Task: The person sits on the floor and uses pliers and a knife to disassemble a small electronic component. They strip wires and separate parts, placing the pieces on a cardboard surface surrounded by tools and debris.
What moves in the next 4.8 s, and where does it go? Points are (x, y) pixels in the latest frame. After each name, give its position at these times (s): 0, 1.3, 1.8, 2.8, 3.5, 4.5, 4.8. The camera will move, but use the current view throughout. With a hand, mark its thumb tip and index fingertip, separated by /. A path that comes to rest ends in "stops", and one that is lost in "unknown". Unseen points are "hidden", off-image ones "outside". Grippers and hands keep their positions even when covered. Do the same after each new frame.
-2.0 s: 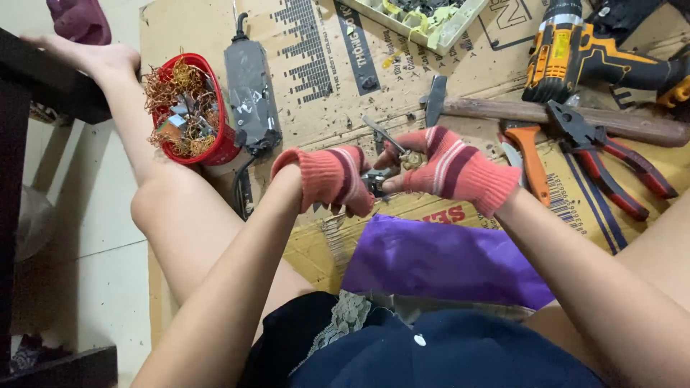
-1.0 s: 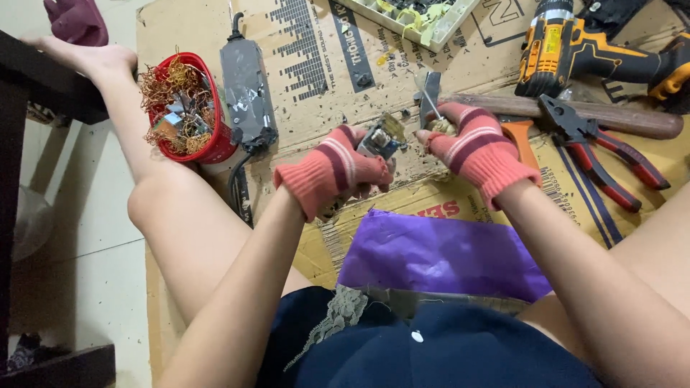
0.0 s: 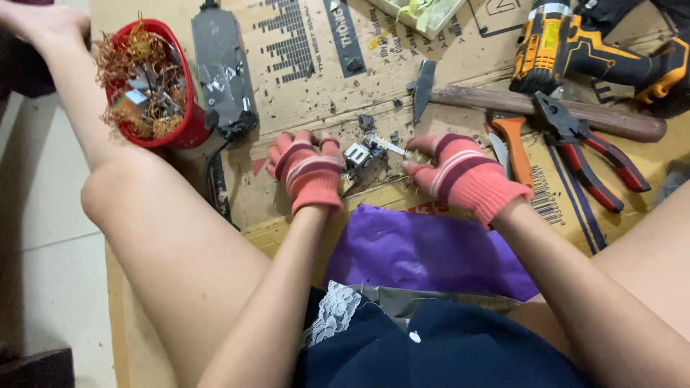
green circuit board: (357, 158) (368, 148) (376, 151) (371, 142) (371, 148) (360, 146) (340, 131)
small screwdriver with taped handle: (411, 156) (360, 154) (370, 160) hidden (417, 142) (448, 185) (448, 185)
red and black pliers: (582, 144) (582, 144) (582, 144) (582, 144) (582, 144) (570, 134) (566, 120)
left hand: (330, 143)/(319, 151) (353, 144)/(346, 152) (363, 144)/(351, 152) (356, 142)/(348, 151) (354, 141)/(346, 150) (378, 151)/(339, 130) (354, 157)/(312, 126)
right hand: (409, 165)/(407, 148) (379, 171)/(389, 158) (361, 220)/(371, 203) (378, 182)/(393, 168) (384, 192)/(401, 171) (551, 171)/(585, 159) (555, 169)/(554, 167)

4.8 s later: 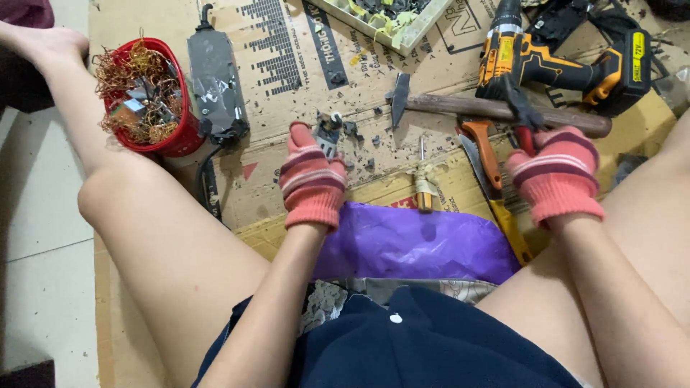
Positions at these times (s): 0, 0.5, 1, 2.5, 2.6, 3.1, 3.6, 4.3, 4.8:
green circuit board: (327, 134) (351, 134) (376, 132) (347, 177) (346, 176) (383, 98) (376, 83) (379, 96) (379, 99)
red and black pliers: (525, 121) (411, 151) (413, 154) (439, 144) (440, 145) (479, 170) (420, 194) (414, 177) (421, 180)
left hand: (340, 157)/(301, 130) (362, 162)/(327, 126) (383, 155)/(336, 121) (456, 156)/(453, 116) (463, 153)/(458, 110) (381, 127)/(384, 100) (348, 76)/(357, 75) (365, 114)/(375, 76) (365, 116)/(377, 80)
right hand: (520, 163)/(519, 163) (413, 191)/(428, 162) (403, 193)/(419, 175) (411, 200)/(411, 185) (417, 203)/(417, 187) (487, 189)/(470, 184) (419, 204)/(410, 206) (374, 182)/(371, 195) (373, 173)/(379, 208)

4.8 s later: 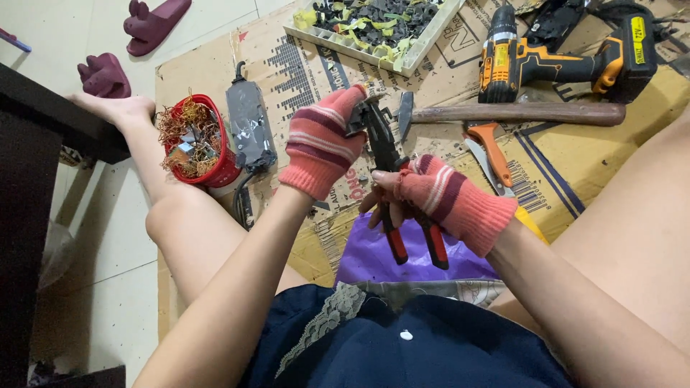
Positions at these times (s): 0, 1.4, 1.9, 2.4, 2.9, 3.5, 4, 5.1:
green circuit board: (360, 114) (373, 111) (348, 159) (313, 178) stops
red and black pliers: (395, 175) (419, 155) (446, 157) (416, 192) (460, 170) (468, 172) stops
small copper coil component: hidden hidden hidden (398, 147) (356, 149) (393, 167) (407, 166) (410, 163)
left hand: (363, 132)/(369, 100) (366, 153)/(375, 124) (366, 173)/(332, 124) (399, 137)/(404, 126) (382, 149)/(361, 144) (402, 163)/(391, 162) (412, 173)/(407, 168) (413, 170)/(414, 159)
right hand: (365, 177)/(375, 208) (398, 163)/(401, 176) (415, 135)/(422, 178) (431, 151)/(447, 213) (447, 186)/(455, 191) (393, 171)/(394, 172) (413, 171)/(405, 169) (414, 167)/(409, 165)

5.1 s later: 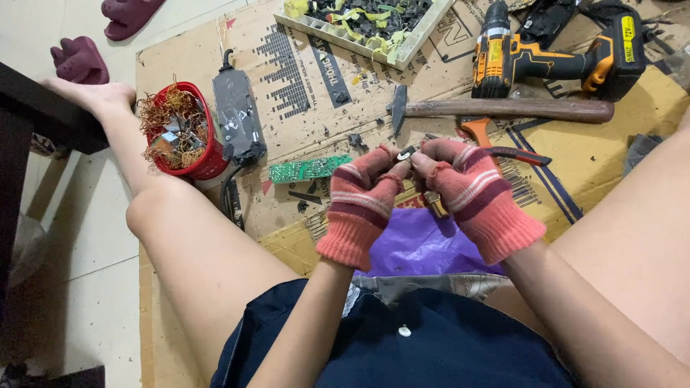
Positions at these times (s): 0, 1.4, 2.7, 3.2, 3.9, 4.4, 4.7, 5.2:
yellow-handled knife: (509, 224) (509, 224) (499, 193) (516, 170) (363, 168) (372, 156) (375, 158) (367, 159)
small copper coil component: (408, 155) (408, 157) (366, 152) (367, 151) (374, 152) (379, 153) (379, 153) (368, 161)
left hand: (410, 163)/(411, 152) (408, 166)/(409, 164) (350, 140)/(373, 162) (363, 154)/(366, 151) (371, 156)/(363, 149) (377, 150)/(368, 146) (373, 149)/(365, 145) (373, 161)/(358, 149)
right hand: (412, 160)/(406, 158) (414, 168)/(421, 172) (497, 176)/(501, 166) (545, 188)/(551, 198) (374, 168)/(374, 131) (381, 168)/(377, 140) (386, 170)/(378, 148) (368, 170)/(367, 150)

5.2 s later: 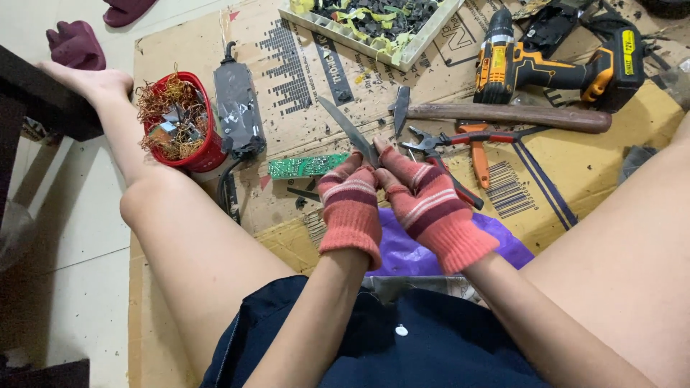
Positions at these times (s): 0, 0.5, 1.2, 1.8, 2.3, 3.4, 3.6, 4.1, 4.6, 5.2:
green circuit board: (308, 166) (308, 166) (308, 166) (308, 166) (308, 166) (296, 151) (307, 137) (309, 130) stops
small screwdriver with taped handle: (428, 187) (428, 187) (428, 187) (428, 187) (428, 187) (428, 187) (428, 187) (426, 181) (408, 170) (338, 135)
yellow-handled knife: (372, 157) (417, 123) (370, 153) (392, 141) (522, 161) (474, 158) stops
small copper coil component: (370, 161) (374, 153) (370, 153) (378, 151) (315, 171) (291, 176) (298, 176) (329, 166) (345, 165) (324, 167)
left hand: (375, 161)/(360, 148) (371, 152)/(361, 157) (370, 162)/(356, 153) (378, 148)/(367, 148) (327, 170)/(318, 166) (290, 182)/(287, 177) (299, 183)/(294, 176) (327, 175)/(326, 167) (342, 173)/(337, 161) (327, 176)/(319, 169)
right hand: (371, 169)/(370, 149) (416, 144)/(407, 122) (372, 163)/(370, 138) (392, 158)/(387, 135) (490, 157)/(494, 138) (330, 166)/(338, 149) (351, 142)/(359, 135) (426, 192)/(457, 178) (407, 184)/(414, 166) (328, 140)/(344, 132)

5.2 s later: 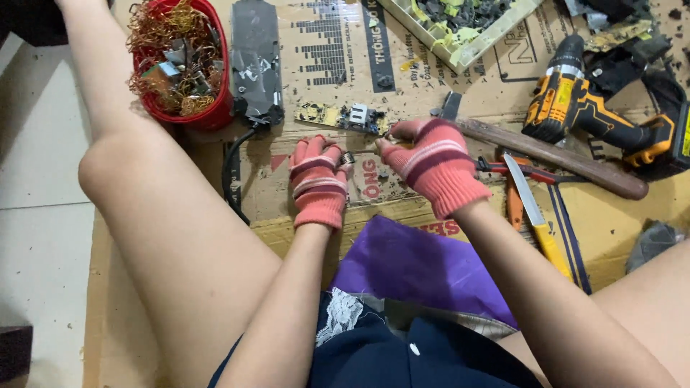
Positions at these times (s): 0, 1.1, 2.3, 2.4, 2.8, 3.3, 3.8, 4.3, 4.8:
small screwdriver with taped handle: (388, 141) (380, 138) (372, 155) (370, 157) (360, 175) (374, 175) (389, 146) (389, 149) (358, 131)
right hand: (375, 144)/(390, 135) (375, 135)/(382, 122) (376, 169)/(381, 157) (374, 176)/(379, 160) (358, 206)/(361, 194) (378, 170)/(381, 170) (388, 145)/(400, 138) (402, 132)/(399, 138) (357, 128)/(361, 131)

